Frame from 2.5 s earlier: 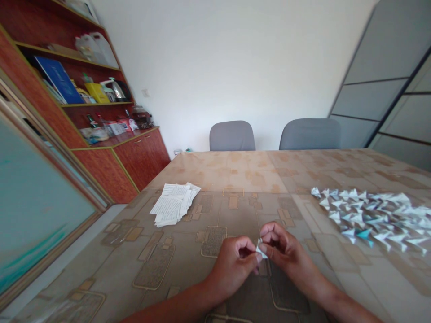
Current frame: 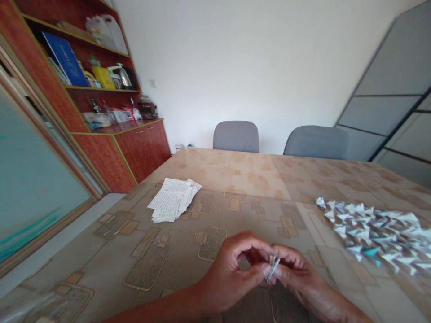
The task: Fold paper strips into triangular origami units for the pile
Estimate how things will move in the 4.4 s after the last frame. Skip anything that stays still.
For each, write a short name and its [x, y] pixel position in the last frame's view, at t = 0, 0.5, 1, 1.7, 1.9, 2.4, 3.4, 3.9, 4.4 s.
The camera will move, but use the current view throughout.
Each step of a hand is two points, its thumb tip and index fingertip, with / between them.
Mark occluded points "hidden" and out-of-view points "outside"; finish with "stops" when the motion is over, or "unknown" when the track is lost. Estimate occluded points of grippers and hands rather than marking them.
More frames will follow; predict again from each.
folded white triangular origami unit: [273, 268] [266, 264] [264, 265] [262, 260] [260, 258] [262, 263] stops
left hand: [273, 268]/[275, 263] [263, 263]/[265, 261] [264, 262]/[264, 259] [260, 261]/[259, 258] [260, 256]/[257, 257] [267, 258]/[261, 254] [266, 260]/[258, 257] [265, 252]/[261, 256] [267, 253]/[261, 255]

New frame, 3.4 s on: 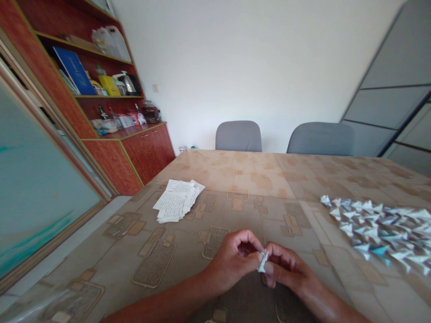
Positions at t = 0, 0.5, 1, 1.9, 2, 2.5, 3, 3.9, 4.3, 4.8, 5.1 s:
folded white triangular origami unit: [263, 261] [263, 262] [263, 262] [261, 258] [266, 250] [264, 246] [265, 248] [261, 244] [263, 245] stops
left hand: [268, 258]/[261, 255] [268, 251]/[264, 254] [269, 251]/[264, 253] [264, 252]/[260, 252] [266, 252]/[262, 245] [265, 253]/[262, 256] [269, 258]/[264, 258] [266, 247]/[270, 260] [262, 247]/[269, 254] [266, 251]/[276, 264] [265, 250]/[274, 265]
right hand: [265, 263]/[270, 276] [266, 262]/[270, 274] [265, 264]/[267, 274] [266, 261]/[267, 271] [268, 254]/[268, 263] [270, 252]/[271, 254] [271, 255]/[274, 266] [271, 258]/[264, 258] [266, 249]/[268, 266] [264, 249]/[266, 261] [265, 249]/[268, 260]

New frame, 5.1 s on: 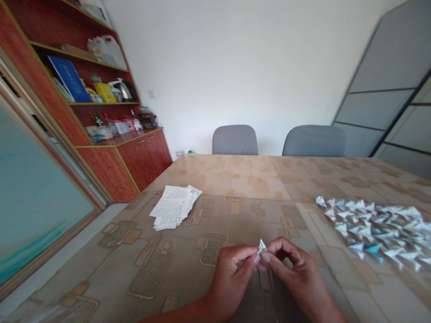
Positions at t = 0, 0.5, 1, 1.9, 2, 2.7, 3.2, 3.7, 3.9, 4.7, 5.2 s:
folded white triangular origami unit: [261, 249] [263, 252] [265, 257] [263, 258] [263, 259] [264, 257] [262, 253] stops
left hand: [263, 254]/[272, 269] [263, 255]/[269, 264] [266, 259]/[270, 268] [263, 257]/[267, 271] [263, 257]/[267, 271] [263, 257]/[265, 268] [259, 255]/[261, 264] stops
right hand: [262, 253]/[265, 264] [270, 246]/[273, 257] [272, 254]/[263, 253] [268, 261]/[255, 255] [268, 259]/[254, 256] [267, 259]/[257, 258] [269, 255]/[261, 251] [266, 258]/[265, 261] [265, 257]/[264, 262] [266, 254]/[263, 254] [267, 257]/[265, 256]

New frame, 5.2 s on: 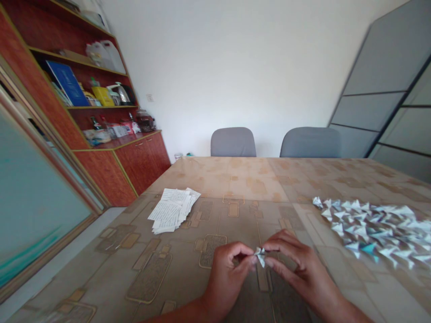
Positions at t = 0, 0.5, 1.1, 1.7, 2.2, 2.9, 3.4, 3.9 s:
folded white triangular origami unit: [260, 256] [262, 258] [265, 265] [266, 266] [313, 251] outside [427, 245] [428, 243]
left hand: [257, 257]/[259, 266] [259, 260]/[261, 268] [253, 259]/[257, 261] [250, 254]/[255, 260] [248, 252]/[253, 261] [249, 251]/[250, 259] stops
right hand: [265, 258]/[263, 257] [265, 255]/[266, 264] [264, 256]/[265, 264] [263, 257]/[266, 264] [320, 244]/[318, 249] outside outside outside

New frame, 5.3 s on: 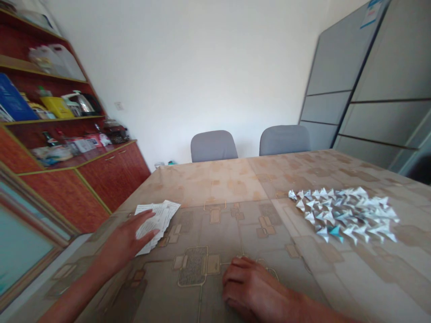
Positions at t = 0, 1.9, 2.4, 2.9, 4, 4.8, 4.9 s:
small printed paper sheet: [152, 224] [140, 233] [146, 224] [179, 247] [248, 283] [245, 277] [246, 276]
left hand: [157, 228]/[156, 215] [130, 229]/[128, 231] [129, 219]/[128, 224] [173, 254]/[179, 248] [247, 302]/[239, 302] [235, 287]/[237, 283] [236, 292]/[240, 284]

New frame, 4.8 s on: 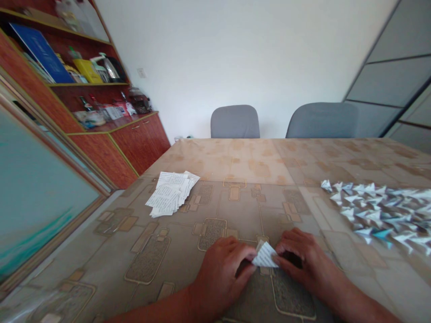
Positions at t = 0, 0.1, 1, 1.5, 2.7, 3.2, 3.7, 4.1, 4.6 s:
small printed paper sheet: [265, 257] [266, 256] [263, 256] [264, 252] [268, 254] [265, 256] [267, 256] [264, 248] [268, 260]
left hand: [255, 264]/[256, 261] [257, 270]/[260, 263] [275, 313]/[278, 296] [271, 300]/[272, 274] outside/[271, 269] [260, 299]/[254, 271] [263, 292]/[254, 274] [259, 254]/[255, 262] [255, 249]/[263, 254]
right hand: [273, 255]/[280, 265] [273, 254]/[279, 264] [273, 255]/[282, 263] [272, 253]/[281, 263] [283, 259]/[289, 264] [278, 261]/[275, 259] [292, 272]/[294, 282] [274, 259]/[276, 266] [272, 246]/[274, 260]

